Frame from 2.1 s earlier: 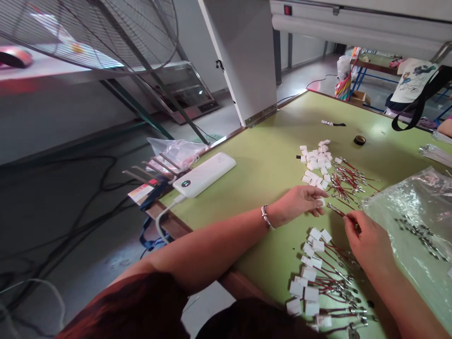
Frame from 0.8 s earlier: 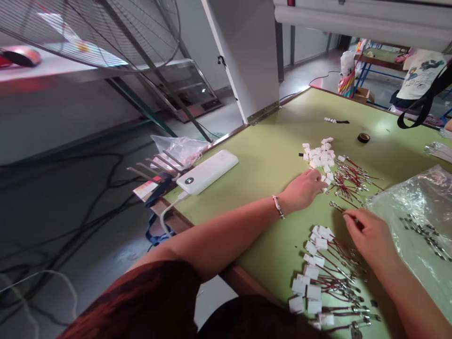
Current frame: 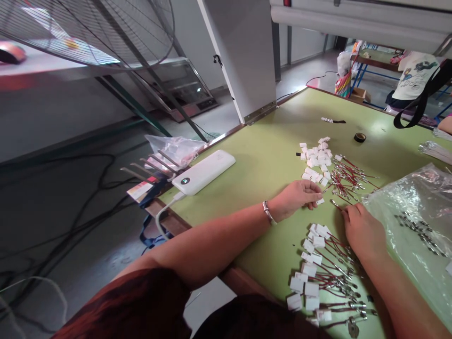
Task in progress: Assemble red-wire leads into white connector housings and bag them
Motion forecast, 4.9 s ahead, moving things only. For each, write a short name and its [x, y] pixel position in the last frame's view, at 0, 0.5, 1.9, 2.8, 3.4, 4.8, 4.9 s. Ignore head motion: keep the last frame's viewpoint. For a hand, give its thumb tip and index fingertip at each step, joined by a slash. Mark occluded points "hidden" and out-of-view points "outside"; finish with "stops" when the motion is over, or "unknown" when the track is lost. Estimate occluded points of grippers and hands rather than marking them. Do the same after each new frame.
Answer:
white connector housing: [320, 202] [322, 201] [328, 233] hidden hidden hidden hidden
red wire lead: [340, 209] [339, 210] [342, 234] hidden hidden hidden hidden
white connector housing: hidden hidden hidden [326, 204] [327, 204] [327, 221] [328, 222]
red wire lead: hidden hidden hidden [340, 217] [342, 217] [338, 225] [339, 226]
left hand: [323, 197]/[322, 197] [324, 199]/[326, 197] [320, 186]/[313, 179] [328, 207]/[327, 201] [329, 204]/[329, 204] [332, 214]/[325, 222] [332, 213]/[325, 222]
right hand: [346, 212]/[347, 216] [342, 213]/[344, 217] [334, 226]/[335, 233] [340, 217]/[342, 228] [343, 220]/[341, 220] [337, 225]/[336, 233] [337, 225]/[336, 233]

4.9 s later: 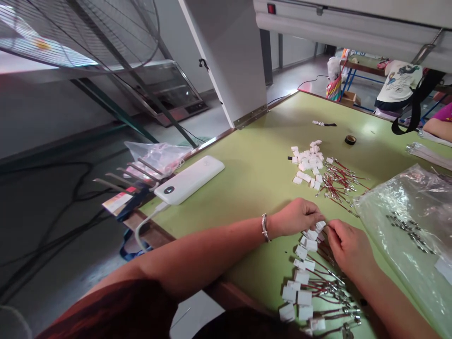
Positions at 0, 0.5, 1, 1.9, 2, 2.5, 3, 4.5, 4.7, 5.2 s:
white connector housing: hidden hidden hidden [306, 190] [306, 191] [320, 213] [324, 222] [302, 238] stops
red wire lead: hidden [346, 208] [332, 213] [340, 216] [339, 217] [333, 220] [333, 226] [320, 253] stops
left hand: [325, 217]/[318, 226] [320, 209]/[311, 212] [312, 191]/[312, 191] [305, 194]/[307, 192] [308, 196]/[309, 194] [321, 212]/[321, 211] [327, 222]/[327, 224] [317, 183]/[320, 183] [319, 195]/[322, 199] [329, 195]/[333, 180]
right hand: [330, 229]/[329, 237] [343, 211]/[342, 210] [336, 217]/[337, 218] [340, 219]/[340, 224] [339, 220]/[338, 224] [340, 222]/[339, 232] [333, 226]/[332, 232] [363, 211]/[360, 215] [346, 198]/[343, 198] [339, 201]/[340, 205]

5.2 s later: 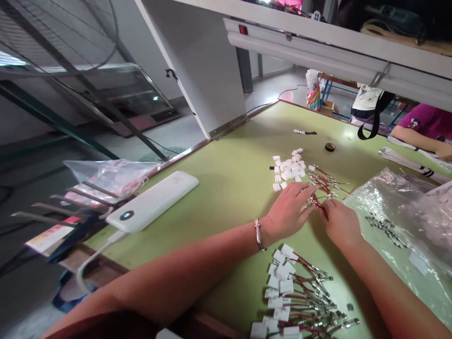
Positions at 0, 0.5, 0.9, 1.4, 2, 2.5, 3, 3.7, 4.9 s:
red wire lead: [318, 203] [316, 207] [315, 215] [314, 225] hidden hidden hidden hidden hidden
red wire lead: hidden hidden hidden [312, 229] [324, 227] [319, 202] [327, 217] [326, 226] hidden
left hand: [312, 204]/[314, 189] [316, 205]/[318, 206] [314, 196]/[314, 200] [315, 201]/[316, 205] [326, 231]/[320, 228] [327, 208]/[326, 212] [332, 220]/[327, 230] [326, 225]/[325, 234] [330, 219]/[327, 228]
right hand: [322, 208]/[324, 212] [316, 217]/[315, 218] [320, 220]/[316, 219] [374, 201]/[370, 202] [387, 207]/[384, 211] [375, 222]/[374, 225] [350, 220]/[348, 221] [337, 230]/[337, 239] [355, 219]/[351, 218]

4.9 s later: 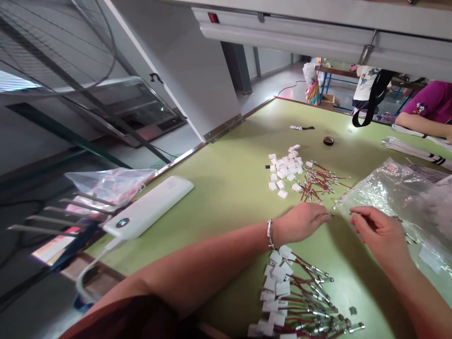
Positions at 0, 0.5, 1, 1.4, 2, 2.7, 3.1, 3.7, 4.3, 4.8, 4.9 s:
red wire lead: [329, 216] [330, 226] [314, 224] stops
red wire lead: hidden hidden hidden hidden [300, 185] [328, 208] [334, 204] [322, 193] [323, 206] [330, 215] [330, 215]
left hand: [329, 216]/[326, 226] [328, 229]/[323, 235] [315, 198]/[300, 196] [295, 187]/[292, 193] [287, 182]/[288, 184] [327, 193]/[330, 206] [326, 191]/[330, 203] [328, 193]/[325, 205] [335, 208]/[324, 220] [336, 218]/[330, 228] [334, 218]/[328, 228]
right hand: [355, 216]/[352, 214] [334, 227]/[336, 234] [333, 229]/[330, 227] [368, 212]/[367, 214] [352, 223]/[350, 225] [336, 222]/[330, 222] [338, 218]/[335, 222] [346, 217]/[343, 221] [360, 212]/[357, 212] [343, 220]/[338, 221] [341, 223]/[336, 224]

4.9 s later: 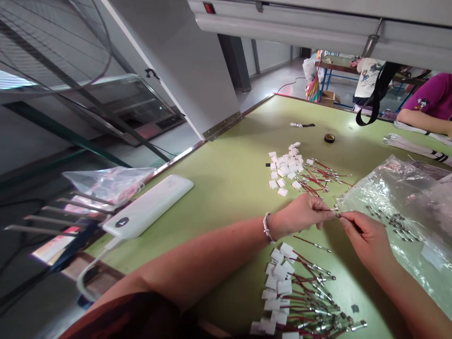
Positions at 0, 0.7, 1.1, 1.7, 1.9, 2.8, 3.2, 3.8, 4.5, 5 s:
red wire lead: [332, 214] [317, 237] [317, 237] [317, 237] hidden hidden hidden hidden hidden hidden
red wire lead: hidden [321, 190] [318, 193] [331, 215] [331, 228] [319, 228] [319, 228] [319, 228] hidden hidden
red wire lead: hidden hidden hidden hidden hidden [348, 194] [332, 204] [329, 202] [340, 214] [325, 226]
left hand: [336, 216]/[330, 227] [323, 191]/[323, 202] [319, 195]/[321, 204] [330, 216]/[324, 227] [316, 227]/[319, 234] [343, 204]/[337, 199] [317, 203]/[319, 206] [325, 199]/[325, 202] [336, 214]/[334, 224] [332, 208]/[333, 198]
right hand: [343, 221]/[338, 223] [350, 218]/[346, 221] [378, 209]/[379, 216] [342, 222]/[337, 224] [338, 228]/[336, 237] [365, 209]/[363, 199] [386, 205]/[382, 208] [383, 210]/[383, 217] [349, 222]/[342, 222] [341, 222]/[334, 222]

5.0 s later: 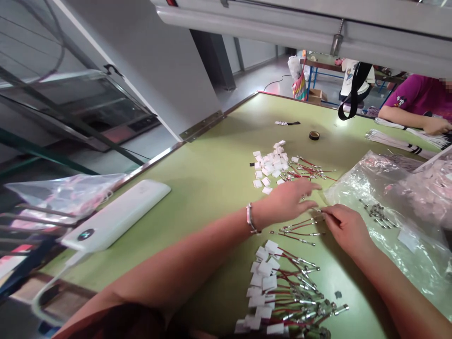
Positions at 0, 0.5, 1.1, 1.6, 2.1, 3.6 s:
red wire lead: hidden [297, 179] [318, 206] [319, 217] [302, 219] hidden
red wire lead: hidden hidden hidden hidden [299, 179] [319, 204]
left hand: [314, 202]/[316, 192] [296, 174]/[294, 187] [317, 208]/[311, 219] [310, 219]/[310, 223] [293, 190]/[297, 189] [325, 210]/[321, 215]
right hand: [323, 215]/[317, 216] [368, 200]/[367, 208] [329, 211]/[325, 212] [322, 217]/[321, 224] [331, 211]/[328, 209] [330, 209]/[327, 212]

